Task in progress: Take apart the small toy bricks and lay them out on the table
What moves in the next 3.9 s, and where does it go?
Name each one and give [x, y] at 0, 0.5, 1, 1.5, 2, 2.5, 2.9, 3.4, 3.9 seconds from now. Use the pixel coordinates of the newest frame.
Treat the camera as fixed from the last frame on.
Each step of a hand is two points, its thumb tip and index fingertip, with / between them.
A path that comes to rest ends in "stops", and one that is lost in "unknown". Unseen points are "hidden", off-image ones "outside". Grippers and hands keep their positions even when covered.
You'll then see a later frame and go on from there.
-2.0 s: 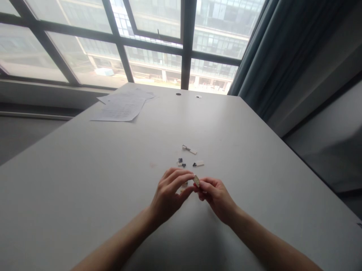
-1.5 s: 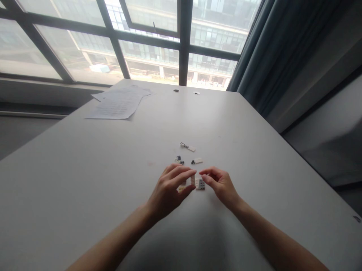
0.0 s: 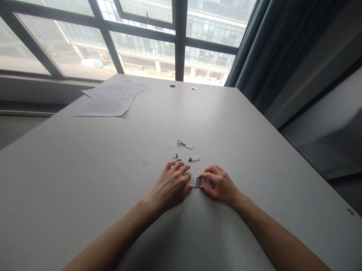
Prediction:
bunch of small white bricks: hidden hidden [174, 160] [170, 160] [169, 158] [168, 158] [167, 157] [195, 175] [198, 178]
left hand: [191, 186]/[190, 181] [191, 185]/[190, 180] [169, 159]/[170, 153] [167, 160]/[170, 160] [167, 159]/[169, 161] [167, 160]/[169, 162] [164, 155]/[167, 157] [192, 173]/[193, 177] [195, 181]/[197, 182]
right hand: [201, 187]/[199, 178] [201, 187]/[198, 177] [204, 179]/[201, 171] [205, 178]/[200, 171] [205, 177]/[201, 171] [206, 175]/[202, 170] [204, 174]/[201, 169] [196, 177]/[195, 181] [199, 181]/[199, 178]

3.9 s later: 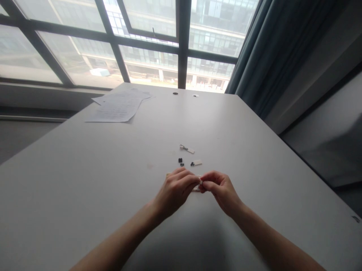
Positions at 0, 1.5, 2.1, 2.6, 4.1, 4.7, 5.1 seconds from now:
bunch of small white bricks: [200, 181] [195, 198] [194, 201] stops
smooth white tile: [198, 162] [198, 162] [198, 162] [198, 163] [211, 156] [207, 166] [204, 172]
smooth white tile: [191, 151] [191, 151] [191, 151] [191, 151] [185, 146] [198, 171] [199, 171]
left hand: [198, 183]/[200, 184] [175, 161]/[171, 163] [165, 158]/[163, 157] [174, 157]/[175, 153] [181, 145]/[190, 148] [202, 176]/[201, 171] [202, 176]/[201, 171]
right hand: [202, 183]/[202, 181] [197, 201]/[195, 196] [199, 183]/[199, 175] [197, 164]/[198, 164] [217, 154]/[203, 157] [208, 177]/[207, 171] [204, 175]/[203, 169]

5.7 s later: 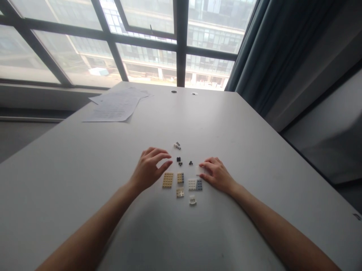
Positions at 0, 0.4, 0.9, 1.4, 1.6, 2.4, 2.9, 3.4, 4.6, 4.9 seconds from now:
white studded plates: [192, 184] [192, 184] [192, 184] [192, 184] [192, 184] [192, 182] [198, 181] [203, 186] stops
blue-grey studded plates: [199, 184] [199, 184] [199, 184] [199, 184] [199, 184] [198, 187] [197, 189] [199, 193] [200, 188] [198, 189]
left hand: [171, 162]/[170, 160] [157, 168]/[158, 167] [157, 169]/[159, 168] [158, 169]/[159, 169] [158, 169]/[159, 170] [158, 171]/[160, 171] [159, 171]/[160, 171] [188, 194]/[183, 189] [198, 192]/[197, 184] [202, 199]/[194, 188]
right hand: [201, 175]/[199, 167] [201, 175]/[199, 168] [198, 174]/[196, 168] [202, 173]/[200, 167] [205, 171]/[200, 163] [200, 190]/[192, 194] [202, 188]/[197, 189] [217, 183]/[208, 181] [209, 192]/[205, 190] [208, 192]/[204, 188]

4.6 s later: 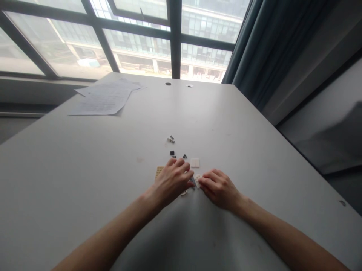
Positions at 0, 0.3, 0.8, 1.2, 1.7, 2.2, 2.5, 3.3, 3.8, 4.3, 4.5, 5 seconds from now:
white studded plates: [198, 181] [198, 181] [195, 179] [195, 178] [195, 179] [193, 177] stops
blue-grey studded plates: [193, 181] [191, 182] [190, 179] [189, 180] [188, 178] [187, 176] stops
left hand: [191, 185]/[190, 178] [195, 192]/[187, 182] [190, 185]/[185, 178] [186, 185]/[180, 187] [187, 182]/[184, 180] [186, 179]/[184, 178] [186, 179]/[185, 176] [168, 176]/[167, 167] [172, 174]/[172, 168] [168, 171]/[166, 161] [158, 180]/[159, 163] [161, 182]/[162, 167]
right hand: [202, 185]/[198, 183] [201, 185]/[198, 182] [198, 183]/[196, 181] [197, 184]/[192, 181] [198, 184]/[194, 177] [195, 181]/[193, 179] [195, 180]/[193, 178] [189, 176]/[186, 166] [178, 175]/[176, 166] [180, 173]/[179, 158] [194, 165]/[193, 156] [202, 163]/[200, 158]

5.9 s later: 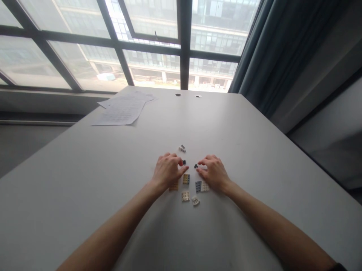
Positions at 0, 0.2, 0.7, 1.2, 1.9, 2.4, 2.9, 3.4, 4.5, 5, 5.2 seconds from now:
bunch of small white bricks: [196, 201] [196, 201] [196, 201] [196, 201] [196, 201] [195, 199] [201, 223] [211, 218] stops
small dark grey brick cluster: [196, 166] [197, 165] [202, 169] [212, 201] stops
small dark grey brick cluster: [185, 167] [185, 167] [191, 175] [207, 201] stops
tiny white brick: [180, 149] [180, 149] [180, 149] [180, 149] [180, 149] [180, 149] [180, 149] [180, 149] [197, 152] [208, 153] [206, 163]
left hand: [188, 166]/[182, 167] [189, 165]/[182, 168] [194, 177]/[190, 176] [207, 202]/[205, 202] [190, 188]/[184, 189] [176, 188]/[173, 191] [172, 186]/[172, 187] [171, 185]/[171, 186] [196, 151]/[196, 152] [208, 152]/[205, 154] [193, 144]/[191, 146]
right hand: [198, 168]/[198, 165] [196, 167]/[196, 165] [203, 170]/[202, 169] [214, 203]/[209, 201] [214, 202]/[210, 196] [193, 205]/[199, 203] [205, 226]/[206, 228] [217, 222]/[212, 221] [219, 172]/[216, 169] [209, 156]/[208, 156] [209, 163]/[206, 162]

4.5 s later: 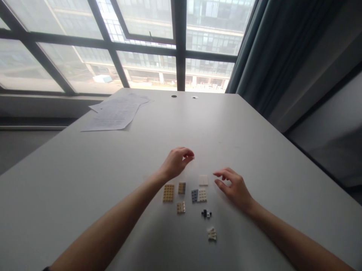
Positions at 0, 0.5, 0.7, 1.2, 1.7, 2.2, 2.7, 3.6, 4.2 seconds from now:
tiny white brick: [193, 158] [205, 160] [203, 169] [202, 172] stops
small light grey brick: [178, 152] [178, 152] [178, 152] [178, 152] [178, 152] [178, 155] [179, 157] [177, 159] [216, 181]
left hand: [192, 157]/[193, 158] [205, 159]/[201, 160] [188, 150]/[186, 152] [177, 158]/[179, 156] [171, 158]/[172, 160] [173, 156]/[173, 157] [175, 160]/[175, 160] [154, 168]/[154, 169] [151, 170]/[151, 171]
right hand: [217, 180]/[214, 176] [206, 163]/[204, 162] [207, 169]/[203, 169] [208, 168]/[204, 167] [183, 155]/[178, 151] [181, 155]/[177, 155] [182, 155]/[183, 157] [178, 158]/[179, 159] [219, 181]/[218, 182]

